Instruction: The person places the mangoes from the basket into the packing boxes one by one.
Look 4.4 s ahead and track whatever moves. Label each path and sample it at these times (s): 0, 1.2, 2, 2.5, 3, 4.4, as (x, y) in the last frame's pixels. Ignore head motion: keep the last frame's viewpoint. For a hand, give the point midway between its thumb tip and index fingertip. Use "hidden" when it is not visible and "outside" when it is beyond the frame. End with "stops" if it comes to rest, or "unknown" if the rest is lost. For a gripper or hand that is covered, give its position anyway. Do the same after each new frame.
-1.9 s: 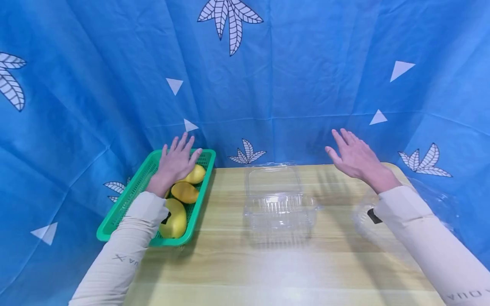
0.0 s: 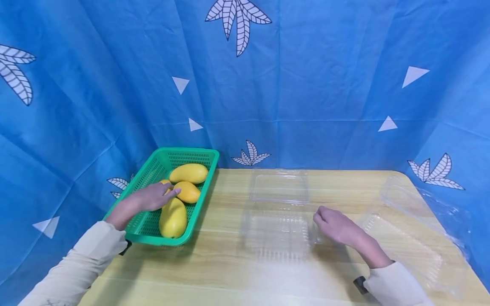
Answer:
large yellow mango: (173, 218) (176, 217) (175, 216) (172, 216) (170, 212) (166, 175)
left hand: (173, 189) (177, 208) (180, 206) (177, 205) (172, 199) (163, 166)

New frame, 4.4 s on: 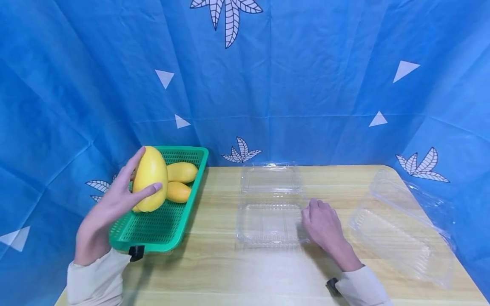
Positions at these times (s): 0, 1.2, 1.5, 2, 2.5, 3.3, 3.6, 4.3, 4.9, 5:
large yellow mango: (150, 178) (166, 179) (169, 179) (179, 179) (186, 179) (208, 184) (223, 185) (244, 191) (258, 196) (259, 197)
left hand: (147, 168) (161, 172) (166, 172) (178, 172) (187, 172) (211, 181) (222, 184) (241, 194) (253, 199) (254, 200)

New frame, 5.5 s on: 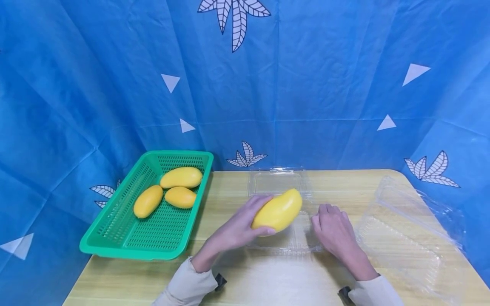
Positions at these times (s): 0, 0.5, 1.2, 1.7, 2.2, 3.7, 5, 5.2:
large yellow mango: (277, 212) (284, 227) (283, 232) (279, 232) stops
left hand: (272, 214) (279, 226) (277, 230) (273, 229) (271, 229) (264, 215) (190, 157) (180, 156)

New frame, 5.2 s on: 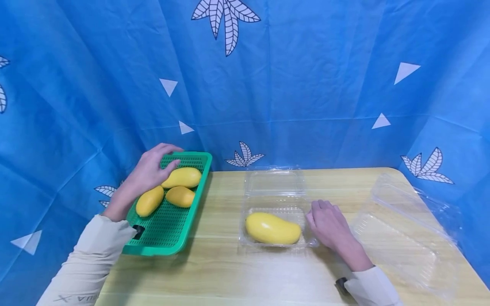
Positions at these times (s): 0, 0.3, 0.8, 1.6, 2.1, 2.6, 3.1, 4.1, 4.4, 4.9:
small orange-yellow mango: (150, 201) (150, 201) (150, 201) (150, 201) (150, 200) (152, 200) (151, 200) (150, 183) (149, 175) (154, 164)
left hand: (178, 156) (164, 157) (158, 163) (159, 183) (159, 196) (157, 196) (156, 195) (152, 175) (150, 165) (153, 154)

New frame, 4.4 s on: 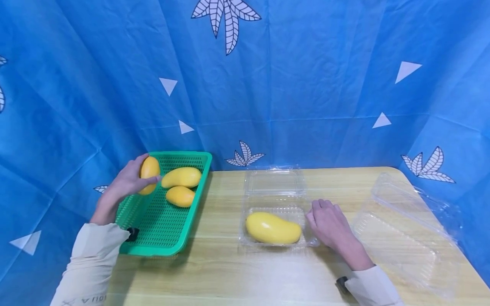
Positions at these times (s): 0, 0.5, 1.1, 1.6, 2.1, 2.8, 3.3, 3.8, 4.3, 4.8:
small orange-yellow mango: (149, 175) (154, 164) (157, 164) (169, 167) (181, 169) (216, 173) (227, 174) (229, 168) (235, 171) (246, 173)
left hand: (150, 165) (153, 154) (156, 156) (169, 162) (179, 166) (215, 171) (223, 167) (224, 156) (233, 159) (240, 162)

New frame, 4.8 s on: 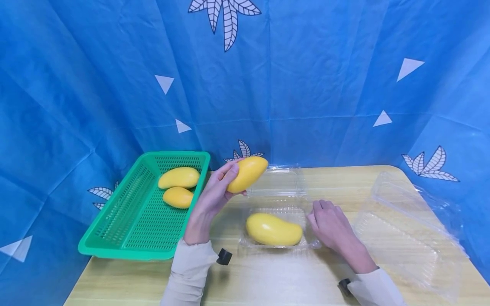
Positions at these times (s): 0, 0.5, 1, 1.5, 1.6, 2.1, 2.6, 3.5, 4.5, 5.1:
small orange-yellow mango: (246, 174) (258, 180) (270, 189) (280, 198) (281, 200) (287, 210) stops
left hand: (239, 163) (255, 176) (270, 186) (278, 194) (279, 196) (285, 205) (286, 206) (280, 207) (276, 200) (250, 186)

